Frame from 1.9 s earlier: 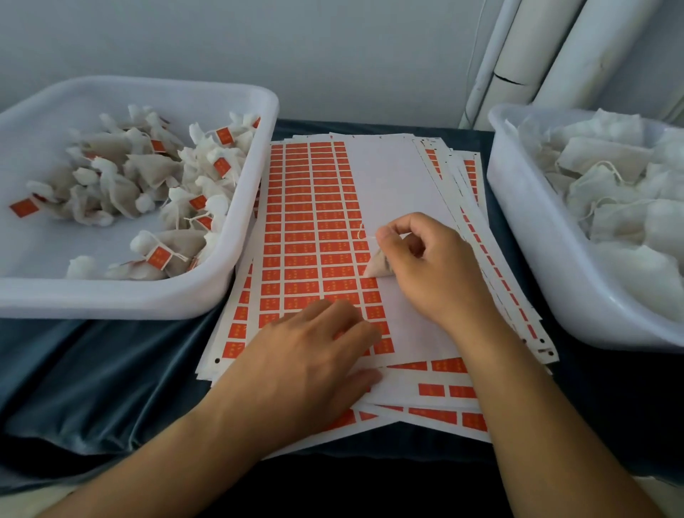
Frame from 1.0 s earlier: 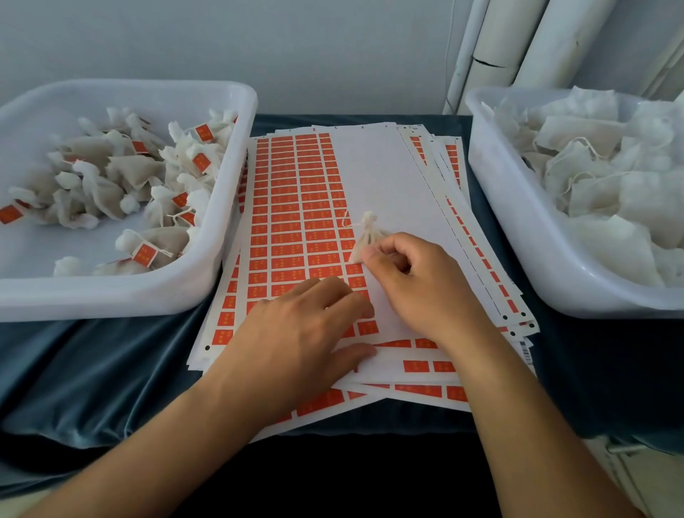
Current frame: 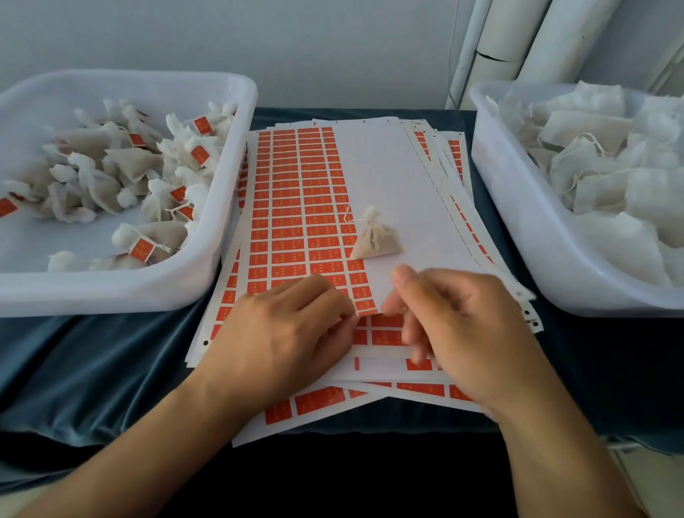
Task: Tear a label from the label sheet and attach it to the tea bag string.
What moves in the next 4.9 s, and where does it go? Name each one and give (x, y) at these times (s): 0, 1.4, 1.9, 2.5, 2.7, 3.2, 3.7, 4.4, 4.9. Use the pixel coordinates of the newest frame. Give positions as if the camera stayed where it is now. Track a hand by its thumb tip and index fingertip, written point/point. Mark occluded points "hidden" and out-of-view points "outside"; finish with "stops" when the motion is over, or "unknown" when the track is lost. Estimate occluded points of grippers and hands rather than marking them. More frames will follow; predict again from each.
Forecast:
sheet of orange labels: (347, 216) (362, 221) (360, 220) (363, 221) (362, 221) (363, 222) (369, 231) stops
small orange label: (362, 307) (368, 309) (364, 314) (368, 312) (367, 311) (337, 288) (359, 208) (398, 156) (398, 162)
left hand: (354, 314)/(344, 317) (375, 310)/(377, 320) (384, 322)/(369, 324) (367, 315)/(365, 327) (366, 310)/(361, 325) (325, 259)/(333, 277) (364, 206)/(351, 201) (361, 191)/(364, 190) (369, 197)/(377, 196)
right hand: (401, 262)/(386, 312) (380, 300)/(373, 311) (382, 302)/(373, 317) (383, 303)/(375, 314) (387, 305)/(378, 322) (395, 311)/(387, 352) (376, 180)/(370, 184) (405, 161)/(403, 162) (415, 162)/(408, 155)

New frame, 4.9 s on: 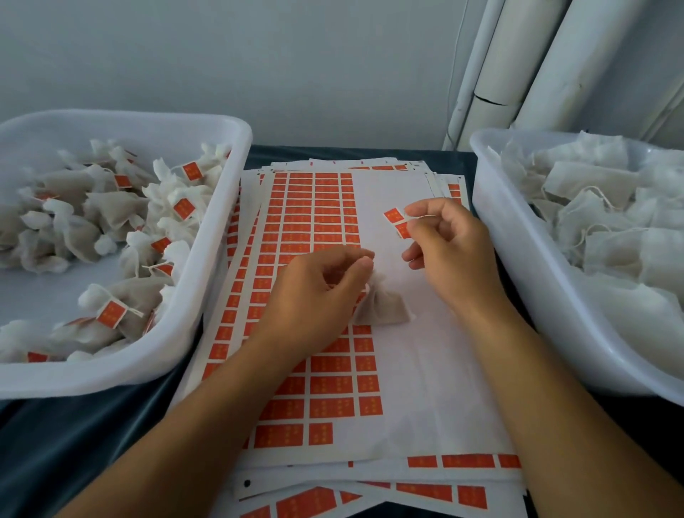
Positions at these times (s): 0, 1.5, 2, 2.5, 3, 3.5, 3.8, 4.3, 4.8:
small orange label: (399, 222) (373, 256) (373, 256) (367, 252) (366, 251) (376, 235) (376, 225) (377, 223) (375, 232)
left hand: (366, 255)/(376, 251) (383, 266)/(393, 227) (377, 257)/(383, 223) (374, 254)/(372, 214) (379, 257)/(371, 213) (386, 258)/(367, 214) (388, 238)/(367, 218) (369, 233)/(367, 227) (372, 236)/(370, 241)
right hand: (416, 216)/(409, 208) (384, 248)/(396, 243) (381, 251)/(400, 239) (378, 241)/(377, 228) (376, 241)/(377, 240) (386, 222)/(385, 217) (386, 215)/(394, 206) (382, 222)/(391, 208) (378, 227)/(389, 194)

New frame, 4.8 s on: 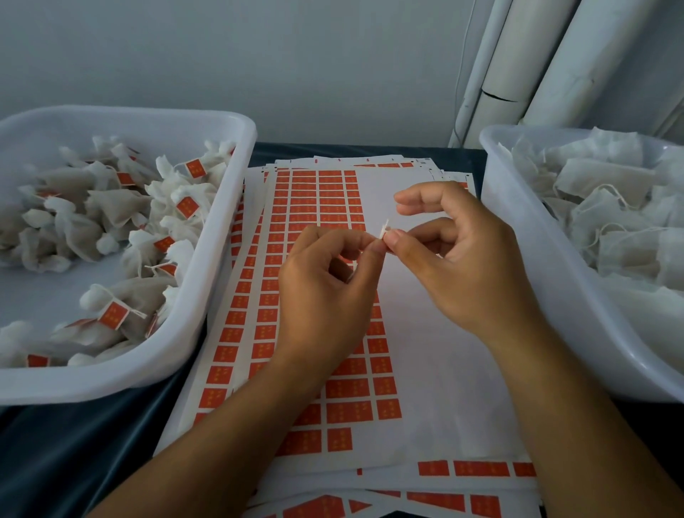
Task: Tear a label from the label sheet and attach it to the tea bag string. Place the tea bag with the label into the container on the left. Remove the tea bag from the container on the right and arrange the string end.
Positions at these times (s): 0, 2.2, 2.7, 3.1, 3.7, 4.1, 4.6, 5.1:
white drawstring tea bag: hidden (94, 323) (111, 338) stops
small orange label: (384, 232) (151, 231) (143, 289) (136, 337) stops
right hand: (388, 227)/(399, 192) (114, 214)/(115, 227) (164, 277)/(157, 232) (278, 252)/(280, 227) (569, 188)/(578, 177) (572, 201)/(573, 193) (561, 194)/(570, 210) (547, 221)/(579, 220)

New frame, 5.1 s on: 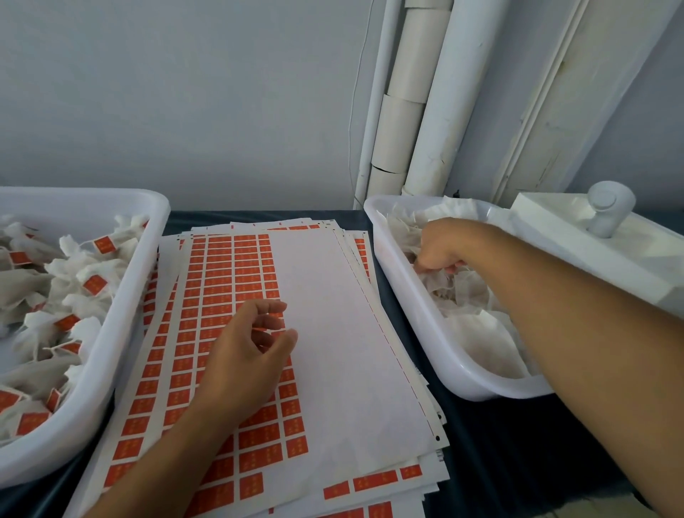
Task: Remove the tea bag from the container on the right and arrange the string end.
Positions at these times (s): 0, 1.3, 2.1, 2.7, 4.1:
white drawstring tea bag: hidden hidden (432, 272) (429, 229) (250, 316)
left hand: (296, 325)/(284, 305) (298, 326)/(287, 307) (296, 326)/(286, 309) (304, 326)/(293, 305) (254, 296)/(275, 313)
right hand: (417, 268)/(435, 266) (433, 270)/(447, 273) (445, 257)/(456, 262) (429, 196)/(442, 201) (255, 282)/(264, 297)

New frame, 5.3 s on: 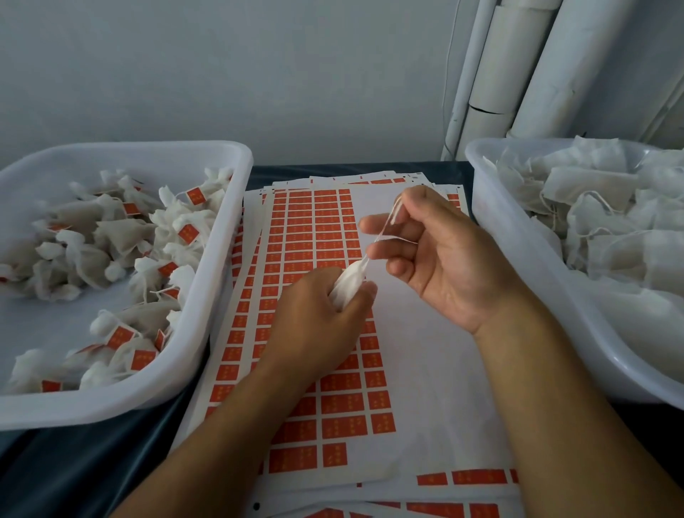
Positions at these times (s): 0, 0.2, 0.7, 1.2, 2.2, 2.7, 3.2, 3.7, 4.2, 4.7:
white drawstring tea bag: (347, 285) (350, 285) (382, 282) (342, 277) (330, 257) (359, 296) (363, 298) (357, 318) (351, 307) (362, 289)
left hand: (370, 278)/(354, 295) (374, 278)/(357, 299) (394, 280)/(363, 242) (340, 248)/(382, 265) (349, 249)/(366, 288) (375, 288)/(354, 332) (340, 268)/(359, 319) (328, 272)/(352, 302) (318, 237)/(352, 279) (352, 256)/(364, 286)
right hand: (403, 191)/(394, 220) (396, 197)/(391, 224) (406, 189)/(397, 217) (371, 242)/(345, 246) (373, 244)/(360, 238) (346, 263)/(331, 262) (349, 247)/(336, 238) (341, 285)/(339, 281) (335, 290)/(329, 271) (349, 259)/(343, 260)

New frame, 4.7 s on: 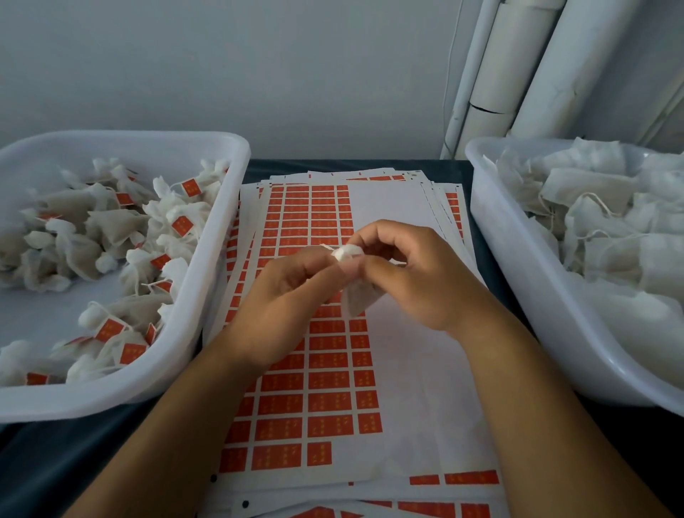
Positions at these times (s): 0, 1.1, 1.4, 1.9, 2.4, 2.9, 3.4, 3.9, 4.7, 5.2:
white drawstring tea bag: (358, 286) (361, 278) (368, 281) (368, 282) (370, 289) (369, 269) (362, 271) (380, 261) (381, 268) (376, 282)
left hand: (349, 252)/(360, 283) (346, 240)/(348, 249) (348, 246)/(337, 246) (347, 260)/(339, 237) (351, 263)/(341, 262) (327, 260)/(344, 269) (312, 253)/(323, 256) (315, 253)/(311, 257) (304, 248)/(306, 254) (337, 236)/(353, 238)
right hand: (346, 255)/(340, 256) (360, 239)/(333, 236) (353, 241)/(334, 240) (354, 242)/(335, 239) (345, 247)/(344, 270) (350, 235)/(344, 241) (326, 255)/(324, 226) (347, 230)/(352, 225) (351, 233)/(351, 226) (343, 247)/(338, 239)

